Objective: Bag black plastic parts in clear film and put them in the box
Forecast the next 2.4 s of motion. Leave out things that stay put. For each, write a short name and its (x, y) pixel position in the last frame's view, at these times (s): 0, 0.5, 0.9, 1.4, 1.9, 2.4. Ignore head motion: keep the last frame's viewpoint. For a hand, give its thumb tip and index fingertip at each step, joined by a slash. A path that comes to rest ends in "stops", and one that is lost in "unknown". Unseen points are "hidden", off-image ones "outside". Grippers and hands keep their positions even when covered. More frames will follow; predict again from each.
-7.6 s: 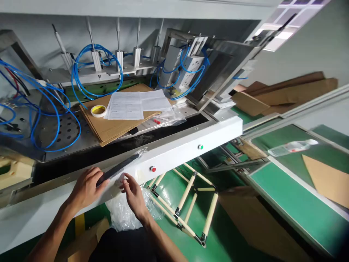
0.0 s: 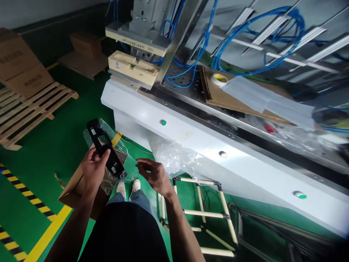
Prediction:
black plastic part with cutouts: (106, 149) (146, 153) (192, 122) (198, 106) (195, 116) (195, 113)
clear film bag: (116, 151) (152, 160) (206, 126) (212, 137) (215, 142) (212, 140)
left hand: (109, 149)/(103, 150) (150, 154)/(143, 147) (192, 127)/(184, 121) (204, 105)/(191, 104) (204, 112)/(193, 113) (203, 106)/(193, 109)
right hand: (138, 167)/(134, 161) (164, 139)/(166, 126) (233, 125)/(214, 127) (244, 145)/(229, 147) (239, 154)/(223, 158) (238, 155)/(241, 158)

